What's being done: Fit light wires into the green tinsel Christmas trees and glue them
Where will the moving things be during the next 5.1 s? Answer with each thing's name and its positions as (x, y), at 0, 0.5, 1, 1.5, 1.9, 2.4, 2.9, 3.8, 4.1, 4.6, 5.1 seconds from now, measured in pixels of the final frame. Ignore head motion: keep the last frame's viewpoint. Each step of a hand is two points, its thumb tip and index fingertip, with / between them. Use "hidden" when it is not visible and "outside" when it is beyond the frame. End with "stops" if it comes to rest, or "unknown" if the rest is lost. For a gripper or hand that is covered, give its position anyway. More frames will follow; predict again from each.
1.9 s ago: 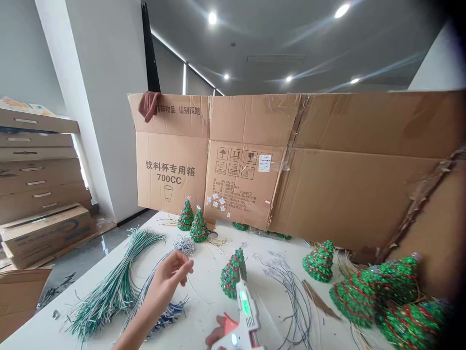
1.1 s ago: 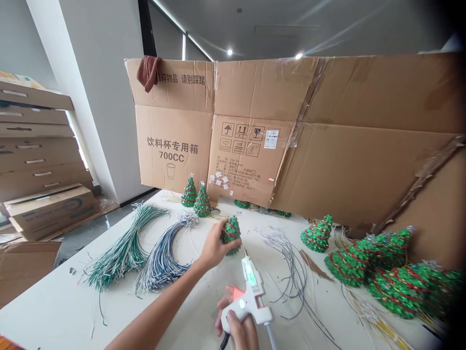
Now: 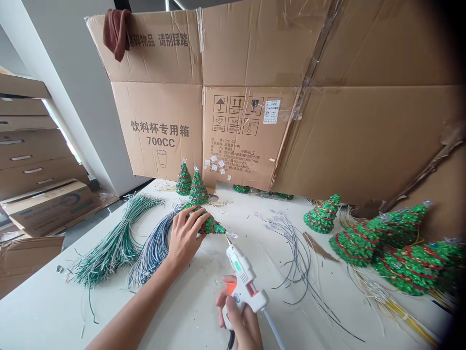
green Christmas tree with star and wire: (204, 223) (204, 223) (204, 222) (204, 224) (204, 223) (202, 222) (203, 222) (212, 231) (213, 231) (210, 227) (198, 221)
left hand: (203, 228)/(211, 214) (201, 227)/(211, 214) (201, 227)/(211, 214) (201, 227)/(211, 216) (200, 227)/(210, 216) (196, 222)/(207, 216) (199, 223)/(210, 215) (210, 231)/(215, 221) (212, 232)/(215, 221) (209, 230)/(214, 219) (206, 223)/(200, 210)
right hand: (233, 293)/(224, 279) (233, 290)/(225, 279) (232, 288)/(222, 282) (232, 290)/(223, 292) (233, 289)/(221, 294) (232, 288)/(223, 294) (234, 287)/(224, 284) unknown

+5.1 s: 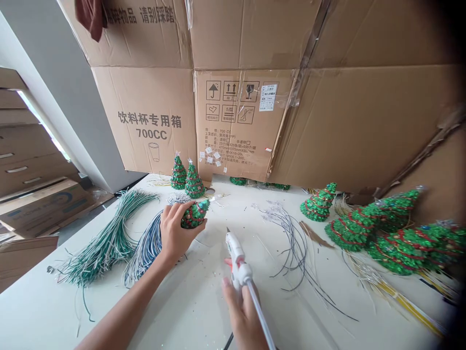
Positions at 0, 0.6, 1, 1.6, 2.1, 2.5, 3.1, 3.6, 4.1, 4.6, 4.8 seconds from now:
green Christmas tree with star and wire: (193, 215) (203, 181) (200, 168) (205, 167) (212, 166) (229, 181) (248, 187) (246, 184) (246, 183) (243, 186) (242, 186)
white hot glue gun: (238, 264) (205, 278) (202, 284) stops
left hand: (202, 217)/(195, 203) (208, 169)/(202, 164) (200, 147)/(202, 154) (210, 147)/(203, 151) (226, 151)/(211, 150) (245, 185)/(230, 161) (246, 202)/(254, 178) (230, 188)/(246, 169) (222, 186)/(249, 167) (225, 191)/(243, 174) (244, 200)/(250, 172)
right hand: (228, 274)/(229, 265) (212, 303)/(209, 275) (223, 246)/(229, 258) (246, 196)/(242, 219) (256, 189)/(257, 205) (292, 172)/(281, 176) (311, 181)/(307, 163) (310, 190)/(308, 182) (297, 183)/(294, 187) (298, 180)/(296, 183) (332, 169)/(315, 161)

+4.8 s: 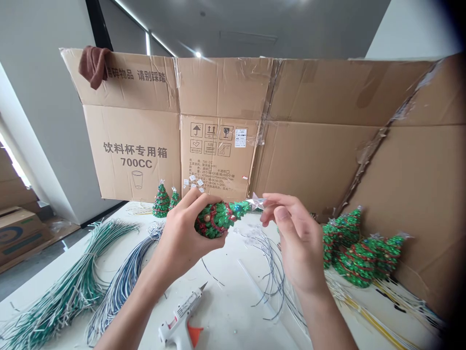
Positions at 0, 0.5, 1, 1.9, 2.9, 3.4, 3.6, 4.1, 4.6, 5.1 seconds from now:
green Christmas tree with star and wire: (218, 217) (215, 219) (213, 223) (210, 224) (200, 212) (191, 213) (191, 214) (196, 218) (213, 222) (236, 225)
left hand: (221, 229)/(224, 205) (225, 231)/(223, 203) (229, 230)/(217, 202) (226, 228)/(214, 203) (213, 201)/(204, 195) (185, 188)/(186, 191) (184, 189)/(185, 191) (193, 191)/(197, 196) (228, 210)/(216, 207) (242, 231)/(232, 218)
right hand: (274, 206)/(265, 199) (235, 222)/(233, 221) (245, 213)/(245, 218) (265, 208)/(273, 203) (243, 223)/(240, 225) (236, 226)/(236, 234) (238, 224)/(238, 233) (239, 223)/(239, 233) (255, 208)/(251, 216) (275, 202)/(266, 208)

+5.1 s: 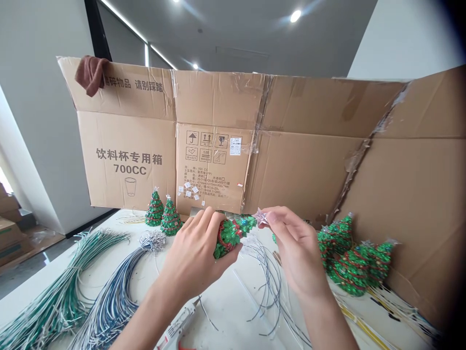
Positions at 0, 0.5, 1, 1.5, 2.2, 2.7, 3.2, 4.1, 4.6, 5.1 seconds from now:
green Christmas tree with star and wire: (230, 234) (231, 236) (208, 232) (188, 221) (217, 255) (233, 319) (230, 324) (227, 327) stops
left hand: (236, 241)/(226, 227) (237, 241)/(228, 229) (215, 208)/(211, 211) (196, 205)/(193, 204) (226, 234)/(221, 237) (245, 289)/(226, 300) (243, 313)/(228, 312) (104, 239)/(96, 240) (93, 241)/(87, 237) (98, 232)/(90, 230)
right hand: (268, 211)/(260, 217) (270, 214)/(264, 226) (239, 225)/(225, 221) (237, 227)/(231, 233) (277, 203)/(265, 216) (294, 215)/(279, 227) (306, 233)/(288, 242) (301, 220)/(293, 221) unknown

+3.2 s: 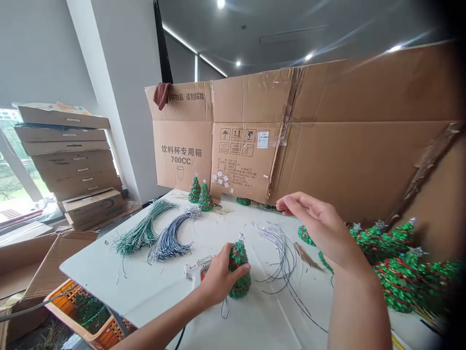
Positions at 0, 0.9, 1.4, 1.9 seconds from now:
left hand: (247, 262)/(237, 260) (166, 202)/(162, 202) (160, 204)/(157, 201) (162, 199)/(158, 198)
right hand: (284, 196)/(279, 208) (305, 201)/(304, 206) unknown

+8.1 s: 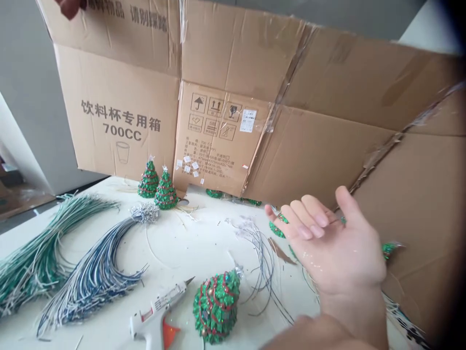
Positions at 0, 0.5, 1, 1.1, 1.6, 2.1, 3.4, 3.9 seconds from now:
green and white light wire strands: hidden hidden outside outside (256, 296) (266, 259) (238, 220) (202, 132)
right hand: (340, 179)/(334, 225) (320, 183)/(325, 224) (327, 179)/(307, 228) (302, 184)/(291, 228) (280, 208)/(256, 248) (253, 245)/(251, 253) (251, 232)/(264, 249) (257, 236)/(264, 249)

